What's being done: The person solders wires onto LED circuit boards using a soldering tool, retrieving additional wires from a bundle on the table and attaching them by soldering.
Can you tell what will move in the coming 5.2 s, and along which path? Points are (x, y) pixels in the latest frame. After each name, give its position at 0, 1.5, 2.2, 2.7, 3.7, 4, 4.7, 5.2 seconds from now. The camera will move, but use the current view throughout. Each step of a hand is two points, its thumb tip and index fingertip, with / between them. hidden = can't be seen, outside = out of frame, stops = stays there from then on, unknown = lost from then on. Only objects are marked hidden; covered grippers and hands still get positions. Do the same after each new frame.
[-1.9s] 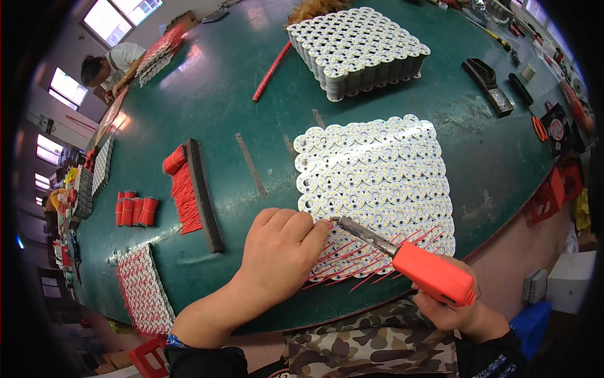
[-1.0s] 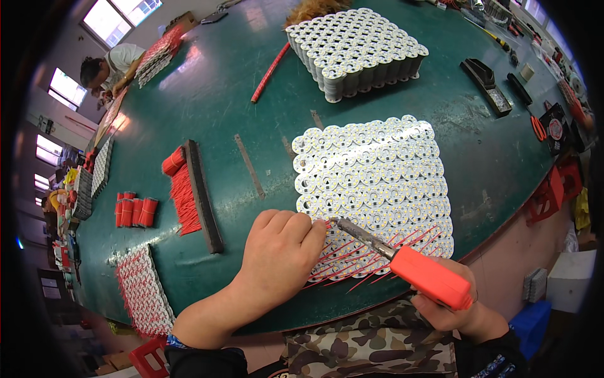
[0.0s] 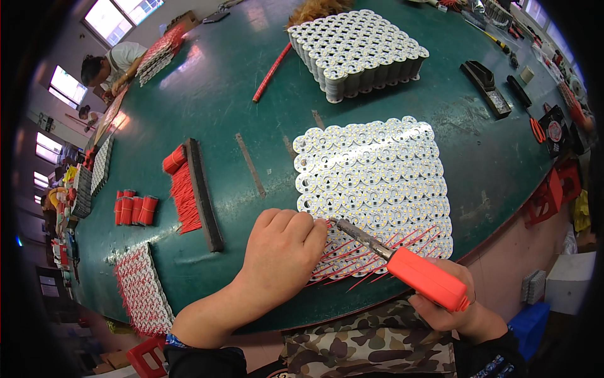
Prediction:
orange soldering gun: (418, 273) (426, 276) (422, 282) (432, 278) (432, 275) (428, 280) (451, 275) (444, 284)
left hand: (314, 238)/(322, 224) (321, 243)/(328, 231) (323, 243)/(329, 232) (317, 241)/(326, 231) (331, 232)/(341, 222) (333, 232)/(342, 222) (333, 235)/(338, 225) (339, 240)/(347, 230)
right hand: (408, 299)/(422, 263) (414, 304)/(431, 267) (413, 302)/(427, 270) (419, 304)/(436, 269) (420, 298)/(439, 263) (418, 304)/(436, 265) (438, 296)/(441, 282) (432, 304)/(450, 272)

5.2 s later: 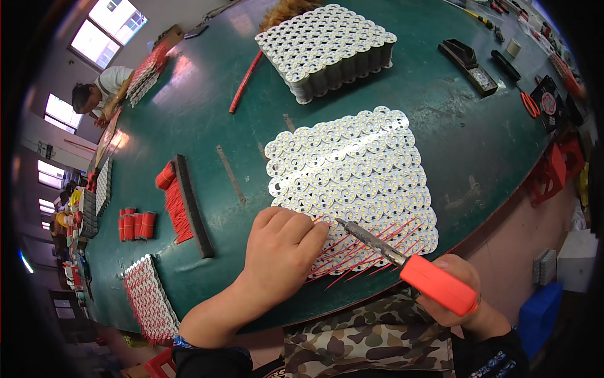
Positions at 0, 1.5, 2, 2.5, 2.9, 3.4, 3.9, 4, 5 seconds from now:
orange soldering gun: (429, 279) (420, 276) (423, 275) (424, 273) (420, 274) (420, 274) (463, 253) (462, 257) (430, 267)
left hand: (316, 239)/(322, 228) (319, 237)/(326, 228) (318, 237)/(323, 229) (318, 239)/(322, 230) (316, 239)/(322, 230) (314, 239)/(323, 231) (316, 239)/(320, 230) (314, 239)/(319, 229) (330, 224)/(334, 218)
right hand: (420, 300)/(433, 266) (415, 297)/(426, 261) (416, 299)/(426, 261) (416, 299)/(428, 259) (410, 298)/(424, 260) (410, 298)/(424, 262) (449, 294)/(445, 262) (442, 296)/(440, 267) (417, 293)/(425, 256)

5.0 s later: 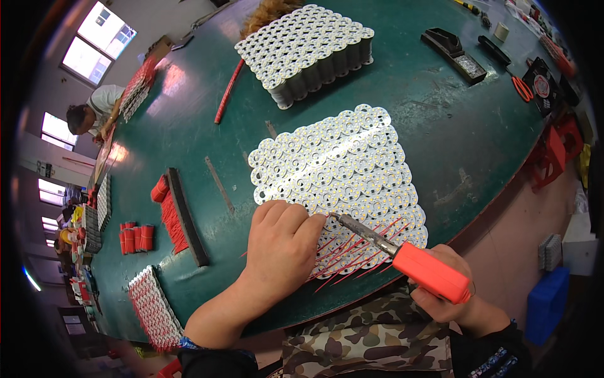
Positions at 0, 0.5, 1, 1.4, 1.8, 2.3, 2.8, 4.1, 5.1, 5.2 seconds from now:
orange soldering gun: (422, 266) (418, 273) (435, 268) (450, 255) (449, 259) (445, 267) (454, 260) (455, 261) stops
left hand: (316, 227)/(319, 222) (317, 227)/(319, 222) (311, 231)/(318, 222) (182, 241)/(178, 233) (184, 248)/(181, 245) (179, 248)/(179, 241) (174, 247)/(175, 233) (170, 249)/(170, 246) (189, 226)/(187, 226) (195, 226)/(193, 226)
right hand: (410, 292)/(415, 256) (407, 293)/(417, 255) (423, 293)/(426, 267) (439, 283)/(437, 269) (431, 290)/(431, 275) (428, 295)/(430, 265) (437, 291)/(436, 272) stops

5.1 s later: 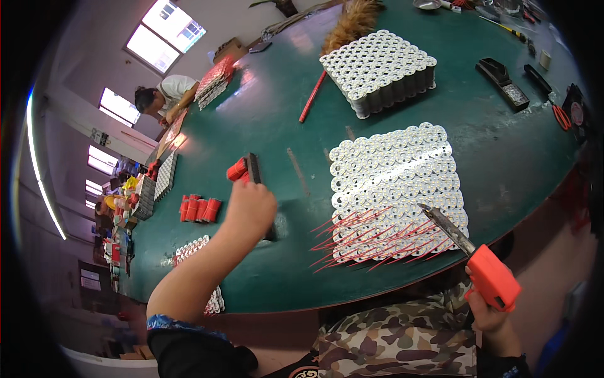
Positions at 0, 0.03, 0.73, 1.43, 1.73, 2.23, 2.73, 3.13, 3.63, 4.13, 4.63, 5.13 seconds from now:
orange soldering gun: (487, 270) (486, 270) (486, 269) (442, 225) (458, 213) (491, 194) (476, 208) (472, 205) (466, 209) (472, 224) (473, 230) (473, 223)
small bunch of red wires: hidden hidden (286, 191) (417, 200) (431, 204) (447, 235) (451, 244) (446, 244) (445, 248) (449, 245) (444, 248) (444, 253)
left hand: (259, 204)/(258, 204) (265, 206)/(263, 206) (284, 193)/(289, 193) (421, 201)/(428, 193) (434, 212)/(445, 205) (442, 244)/(451, 249) (442, 249)/(450, 255) (441, 247)/(449, 255) (440, 252)/(447, 259) (442, 249)/(445, 262) (439, 250)/(447, 259) (442, 259)/(446, 268)
right hand: (472, 295)/(475, 278) (472, 295)/(475, 278) (471, 295)/(475, 278) (411, 265)/(481, 208) (428, 246)/(503, 200) (454, 241)/(515, 173) (454, 246)/(499, 181) (452, 244)/(491, 177) (449, 247)/(486, 183) (457, 254)/(494, 200) (451, 260)/(482, 216) (451, 256)/(482, 208)

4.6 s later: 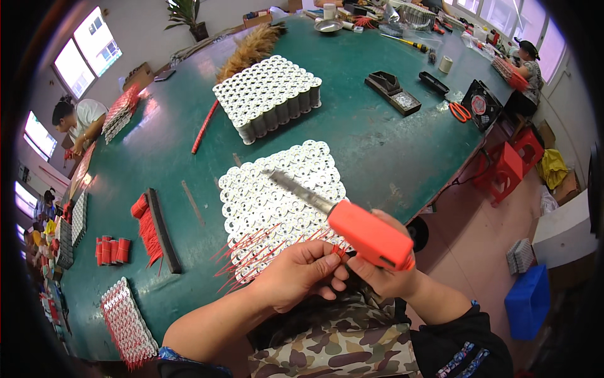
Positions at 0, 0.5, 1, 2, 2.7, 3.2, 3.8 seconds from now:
orange soldering gun: (362, 230) (362, 224) (382, 234) (388, 251) (375, 267) (370, 270) (395, 271)
small bunch of red wires: (339, 251) (341, 256) (321, 248) (286, 231) stops
left hand: (335, 254)/(347, 261) (341, 261)/(350, 269) (346, 277)/(348, 278) (274, 242)/(281, 230) (278, 247)/(281, 236) stops
right hand: (349, 261)/(366, 215) (349, 257)/(367, 208) (351, 268)/(361, 230) (382, 282)/(374, 249) (369, 294)/(368, 257) (363, 292)/(367, 255) (377, 291)/(381, 264)

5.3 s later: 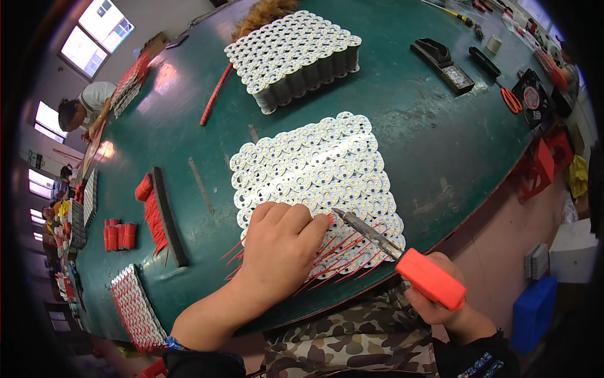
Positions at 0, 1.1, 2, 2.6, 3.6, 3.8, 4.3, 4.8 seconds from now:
orange soldering gun: (423, 273) (427, 276) (425, 280) (423, 282) (454, 235) (438, 229) (439, 252) (431, 270)
small bunch of red wires: (329, 219) (328, 221) (335, 227) (336, 227) (326, 223) (326, 225) (345, 219) (344, 216)
left hand: (316, 233)/(322, 223) (308, 236)/(321, 224) (320, 240)/(328, 229) (321, 236)/(331, 227) (315, 236)/(324, 228) (307, 234)/(315, 227) (326, 232)/(339, 220) (328, 228)/(337, 218)
right hand: (409, 288)/(410, 275) (405, 292)/(418, 264) (408, 296)/(422, 269) (411, 298)/(411, 283) (431, 269)/(436, 228) (417, 266)/(422, 219) (417, 285)/(419, 248) (415, 292)/(430, 260)

